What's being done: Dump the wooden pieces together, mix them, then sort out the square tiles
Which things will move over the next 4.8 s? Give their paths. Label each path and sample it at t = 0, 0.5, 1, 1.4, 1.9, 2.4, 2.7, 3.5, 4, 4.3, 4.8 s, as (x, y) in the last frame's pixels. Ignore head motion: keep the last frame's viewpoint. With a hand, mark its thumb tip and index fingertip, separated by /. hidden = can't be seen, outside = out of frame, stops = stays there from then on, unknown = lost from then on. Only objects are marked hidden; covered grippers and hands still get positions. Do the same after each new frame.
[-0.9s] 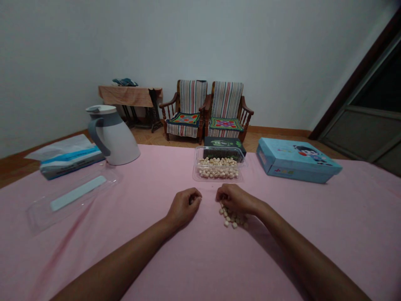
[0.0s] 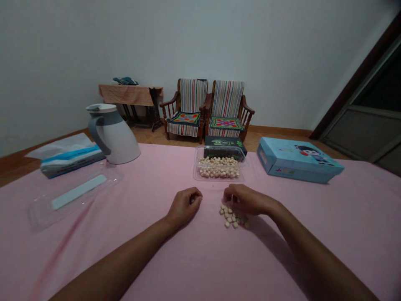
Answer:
small wooden piece: (221, 212) (221, 212) (221, 212) (221, 212) (221, 212) (221, 212) (221, 212) (221, 212) (217, 212) (226, 191) hidden
right hand: (236, 203)/(227, 204) (240, 173)/(236, 168) (233, 212)/(227, 211) (238, 177)/(234, 173) (229, 208)/(216, 209) (239, 178)/(234, 175) (236, 188)/(230, 189) (235, 178)/(232, 175) (220, 214)/(213, 213) (228, 194)/(223, 192) (251, 213)/(244, 211)

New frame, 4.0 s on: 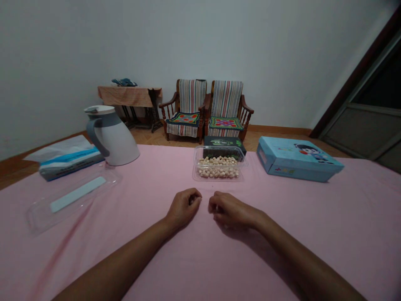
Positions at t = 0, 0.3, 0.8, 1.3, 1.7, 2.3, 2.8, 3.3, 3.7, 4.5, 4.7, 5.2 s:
small wooden piece: (216, 212) (225, 192) hidden hidden hidden hidden hidden hidden hidden hidden hidden hidden
right hand: (220, 214)/(212, 213) (228, 194)/(223, 193) (251, 213)/(244, 211) (235, 200)/(231, 200) (234, 193)/(231, 195) (232, 185)/(227, 182) (237, 210)/(231, 211) (235, 191)/(231, 191) (237, 193)/(231, 194) (244, 163)/(242, 157) (239, 180)/(235, 181) (248, 224)/(241, 219)

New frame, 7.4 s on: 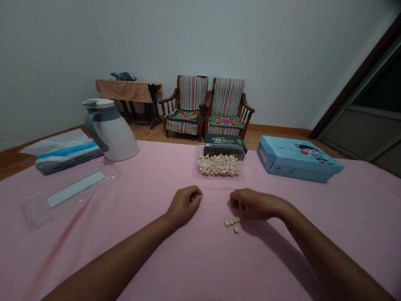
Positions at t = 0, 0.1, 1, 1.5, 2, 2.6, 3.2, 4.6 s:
small wooden piece: (231, 222) (231, 222) (231, 222) (231, 222) (231, 222) (227, 177) hidden hidden
small wooden piece: (235, 220) (235, 220) (235, 220) (233, 197) hidden hidden hidden hidden
right hand: (244, 212)/(237, 211) (246, 223)/(239, 220) (240, 214)/(235, 213) (238, 199)/(235, 198) (237, 211)/(231, 210) (231, 179)/(227, 177) (232, 223)/(225, 226) (239, 233)/(234, 235)

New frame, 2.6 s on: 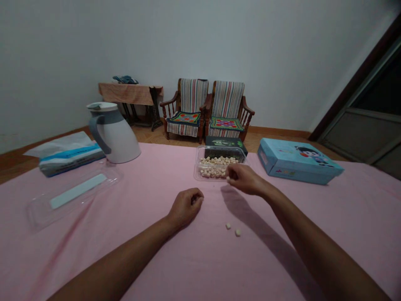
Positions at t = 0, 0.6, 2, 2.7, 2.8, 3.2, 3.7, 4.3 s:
left hand: (201, 199)/(203, 202) (202, 199)/(204, 202) (197, 195)/(199, 195) (196, 196)/(199, 196) (196, 196)/(199, 196) (196, 197)/(200, 196) (177, 195)/(181, 193) (96, 193)/(100, 192)
right hand: (232, 181)/(228, 179) (233, 226)/(227, 228) (240, 235)/(236, 238) (245, 162)/(243, 170) (251, 164)/(249, 174) (248, 173)/(246, 181) (246, 174)/(244, 183) (245, 176)/(244, 184)

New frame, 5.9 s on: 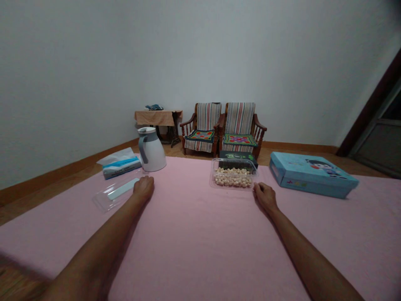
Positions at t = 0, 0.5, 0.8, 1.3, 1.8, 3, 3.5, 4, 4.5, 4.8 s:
clear plastic container of wooden pieces: (234, 174) (234, 174) (234, 174) (234, 174) (234, 174) (232, 179) (232, 179) (232, 178) (232, 198) (232, 198)
clear plastic lid with colorful label: (122, 191) (123, 190) (155, 197) (194, 204) (218, 182) (232, 168) (232, 168) (232, 168) (232, 184) (233, 184)
left hand: (152, 184)/(151, 184) (154, 186)/(153, 185) (177, 192)/(179, 193) (206, 197)/(208, 199) (190, 180)/(188, 175) (213, 161)/(212, 163) (215, 161)/(212, 169) (214, 161)/(212, 167) (213, 174)/(206, 184) (212, 164)/(208, 175)
right hand: (256, 184)/(256, 193) (255, 183)/(256, 193) (253, 186)/(255, 194) (224, 200)/(219, 193) (245, 177)/(243, 173) (252, 165)/(256, 165) (251, 163)/(254, 173) (250, 165)/(254, 175) (256, 177)/(261, 192) (255, 165)/(256, 177)

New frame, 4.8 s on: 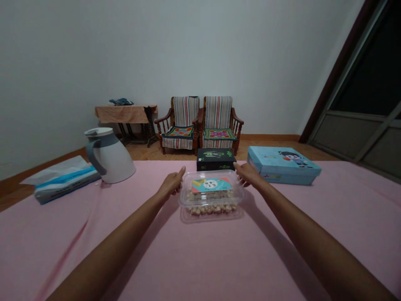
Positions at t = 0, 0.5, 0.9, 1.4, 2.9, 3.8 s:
clear plastic container of wooden pieces: (212, 203) (212, 204) (212, 204) (213, 203) hidden (177, 164)
clear plastic lid with colorful label: (212, 186) (212, 187) (212, 187) (212, 186) hidden (176, 156)
left hand: (187, 169)/(183, 182) (191, 168)/(189, 180) (191, 168)/(190, 179) (189, 191)/(181, 207) unknown
right hand: (234, 164)/(235, 176) (229, 167)/(230, 178) (229, 167)/(230, 178) (239, 180)/(247, 193) (235, 191)/(236, 199) (232, 192)/(235, 202)

